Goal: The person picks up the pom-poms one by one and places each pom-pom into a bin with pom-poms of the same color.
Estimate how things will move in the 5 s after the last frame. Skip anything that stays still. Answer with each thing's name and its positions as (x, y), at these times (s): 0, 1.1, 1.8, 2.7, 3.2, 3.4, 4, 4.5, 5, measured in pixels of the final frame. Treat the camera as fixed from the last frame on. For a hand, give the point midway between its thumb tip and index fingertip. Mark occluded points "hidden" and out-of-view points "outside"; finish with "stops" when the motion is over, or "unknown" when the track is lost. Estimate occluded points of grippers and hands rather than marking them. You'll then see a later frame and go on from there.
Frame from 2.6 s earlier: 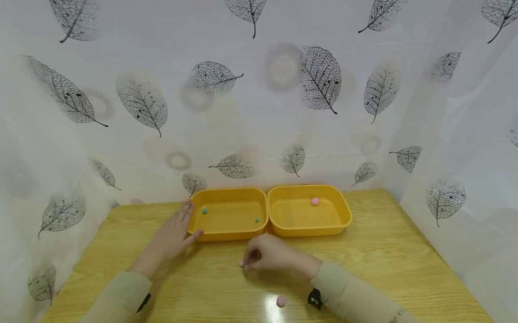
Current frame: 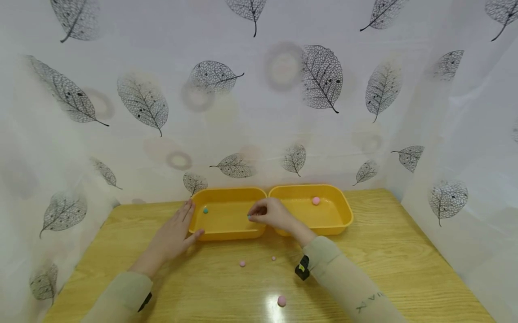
right hand: (248, 218) (248, 215) (248, 215) (251, 210) (261, 205) (267, 203) (290, 200) (309, 198) (329, 201)

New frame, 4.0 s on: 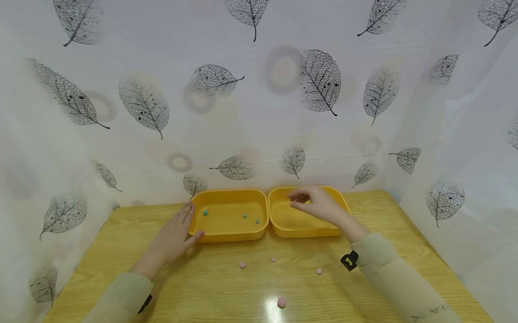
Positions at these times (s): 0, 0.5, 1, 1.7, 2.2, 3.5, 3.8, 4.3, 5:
right hand: (289, 202) (308, 200) (328, 202) (338, 207) (338, 210) stops

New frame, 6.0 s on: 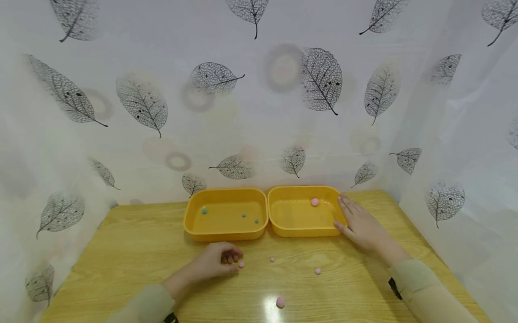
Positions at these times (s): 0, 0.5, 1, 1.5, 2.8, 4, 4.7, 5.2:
small pink pom-pom: (240, 264) (241, 264) (241, 264) (241, 261) (254, 250) (276, 214) (282, 212) hidden
left hand: (241, 264) (243, 267) (243, 266) (242, 264) (257, 252) (279, 217) (283, 214) (283, 216)

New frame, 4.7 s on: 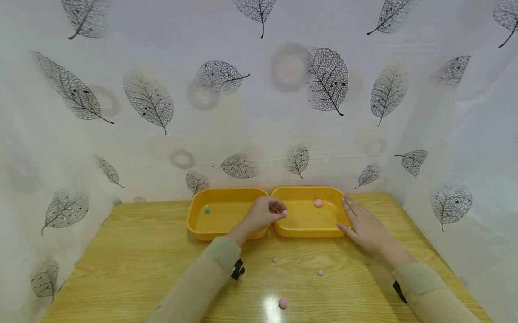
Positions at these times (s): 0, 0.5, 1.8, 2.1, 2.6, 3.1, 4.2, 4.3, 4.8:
left hand: (287, 214) (286, 216) (282, 217) (280, 222) (280, 236) (280, 249) (277, 259) stops

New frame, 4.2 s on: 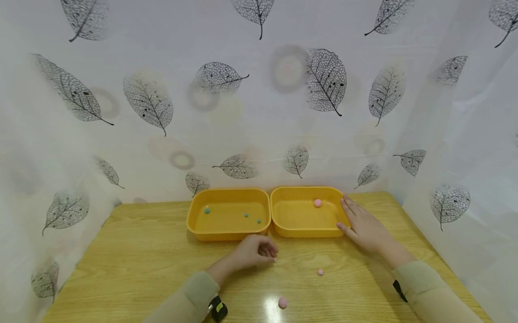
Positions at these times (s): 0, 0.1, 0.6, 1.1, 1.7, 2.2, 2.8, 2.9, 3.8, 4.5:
tiny pink pom-pom: (274, 260) (274, 260) (274, 260) (275, 260) (275, 259) (275, 259) (276, 259) (276, 259) (277, 255) (281, 248)

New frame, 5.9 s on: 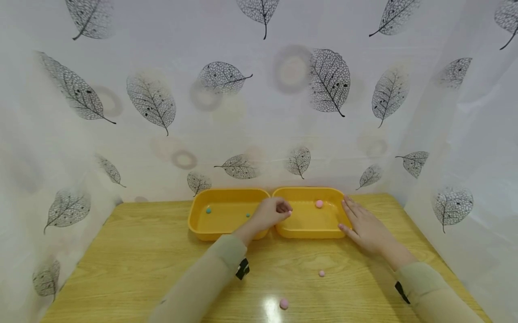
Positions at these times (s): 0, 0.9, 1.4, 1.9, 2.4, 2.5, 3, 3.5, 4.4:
tiny pink pom-pom: (290, 212) (295, 223) hidden hidden hidden hidden hidden hidden hidden
left hand: (291, 214) (291, 208) (291, 208) (289, 207) (289, 208) (289, 209) (289, 218) (289, 230) (289, 262)

